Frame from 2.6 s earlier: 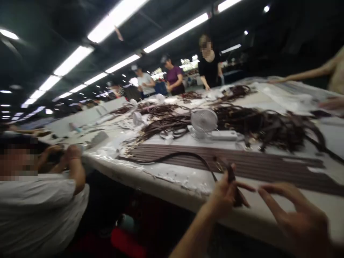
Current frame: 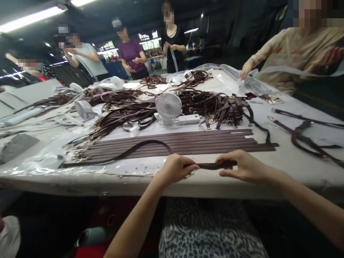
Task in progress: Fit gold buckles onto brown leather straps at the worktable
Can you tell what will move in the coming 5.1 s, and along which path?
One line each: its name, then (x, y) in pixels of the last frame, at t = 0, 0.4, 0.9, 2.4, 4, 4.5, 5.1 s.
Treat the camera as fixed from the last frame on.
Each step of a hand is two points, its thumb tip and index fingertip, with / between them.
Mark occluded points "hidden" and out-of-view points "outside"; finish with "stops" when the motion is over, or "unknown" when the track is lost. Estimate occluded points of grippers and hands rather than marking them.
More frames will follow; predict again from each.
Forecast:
long brown leather strap with gold buckle fitted: (171, 153) (177, 167) (168, 158) (136, 85) (196, 77) stops
short brown strap with gold buckle and clasp: hidden hidden hidden hidden (257, 140) (249, 175) (241, 161)
left hand: (200, 170)/(197, 173) (182, 176)/(175, 175) (185, 159)/(184, 146) unknown

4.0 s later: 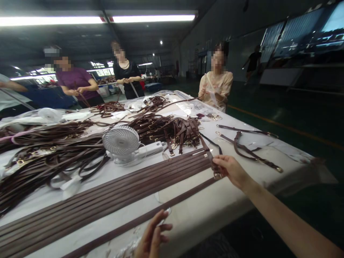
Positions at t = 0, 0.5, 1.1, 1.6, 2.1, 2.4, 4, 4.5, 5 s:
long brown leather strap with gold clasp: (134, 223) (134, 223) (134, 223) (134, 223) (134, 223) (141, 218) (119, 230) (86, 245) (86, 249)
short brown strap with gold buckle and clasp: (215, 165) (219, 210) (207, 199) (208, 208) (295, 184) (266, 149) hidden (220, 176) (220, 175)
right hand: (211, 159)/(214, 164) (228, 217)/(225, 223) (239, 226)/(233, 210) (226, 247)/(217, 230) outside (255, 152)/(245, 141) unknown

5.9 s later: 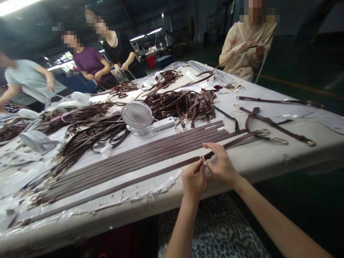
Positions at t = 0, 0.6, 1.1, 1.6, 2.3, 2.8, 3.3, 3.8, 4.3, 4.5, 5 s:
long brown leather strap with gold clasp: (121, 187) (133, 181) (130, 191) (136, 189) (138, 189) (137, 190) (139, 185) (139, 183) (137, 186) (137, 187) (136, 188)
short brown strap with gold buckle and clasp: (230, 144) (233, 139) (174, 120) (164, 128) (164, 126) (164, 126) (165, 126) (167, 128) (164, 128) (166, 127) (169, 126)
left hand: (205, 167)/(205, 160) (217, 164)/(218, 161) (176, 129)/(173, 121) (157, 126)/(159, 120) (160, 128)/(159, 119) (157, 127)/(163, 120) (164, 130)/(169, 125) (170, 131)/(174, 125) (162, 128)/(173, 123) (166, 128)/(175, 122) (168, 130)/(179, 137)
right hand: (208, 161)/(203, 147) (230, 156)/(224, 158) (188, 107)/(185, 122) (169, 127)/(176, 133) (168, 126)/(175, 134) (168, 128)/(172, 134) (170, 128)/(168, 124) (171, 126)/(170, 131) (167, 131)/(171, 136) (170, 128)/(173, 133) (170, 131)/(172, 129)

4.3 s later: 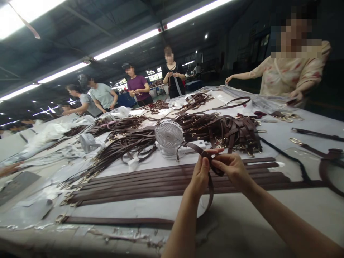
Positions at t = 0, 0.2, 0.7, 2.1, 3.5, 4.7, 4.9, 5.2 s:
long brown leather strap with gold clasp: (164, 223) (164, 225) (162, 227) (165, 229) (161, 231) (163, 229) (164, 228) (165, 227)
short brown strap with gold buckle and clasp: (207, 156) (208, 155) (211, 155) (226, 150) (208, 157) stops
left hand: (206, 158)/(217, 152) (210, 158)/(219, 151) (211, 160)/(220, 169) (228, 171)/(227, 155) (200, 154)/(206, 150) (205, 154)/(213, 153) (209, 156)/(214, 155) (207, 157)/(213, 154)
right hand: (211, 162)/(213, 168) (215, 159)/(214, 164) (213, 162)/(214, 159) (232, 142)/(227, 145) (217, 158)/(226, 168) (217, 159)/(219, 171) stops

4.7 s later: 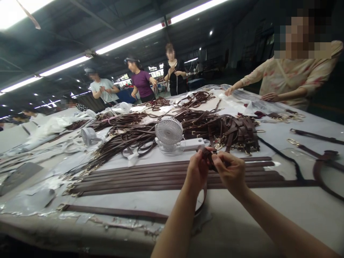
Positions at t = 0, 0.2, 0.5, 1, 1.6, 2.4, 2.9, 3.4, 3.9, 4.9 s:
long brown leather strap with gold clasp: (159, 218) (160, 217) (161, 216) (159, 218) (155, 226) (140, 232) (157, 226) (152, 236) (137, 233) (149, 240)
short brown strap with gold buckle and clasp: (208, 156) (208, 155) (207, 154) (201, 152) (199, 153) (200, 154) (198, 152) (205, 156) (194, 154) (198, 158)
left hand: (202, 151)/(210, 150) (206, 153)/(211, 152) (204, 153)/(210, 151) (203, 158)/(210, 156) (194, 154)/(207, 156) (197, 158)/(211, 149) (192, 152)/(204, 149) (198, 156)/(217, 152) (193, 159)/(200, 154) (197, 163)/(203, 161)
right hand: (213, 155)/(215, 167) (213, 157)/(215, 168) (212, 157)/(214, 167) (210, 159)/(208, 162) (204, 164)/(200, 160) (207, 163)/(205, 156) (203, 158)/(202, 152) (205, 159)/(205, 154) (202, 162)/(201, 155) (204, 162)/(203, 156)

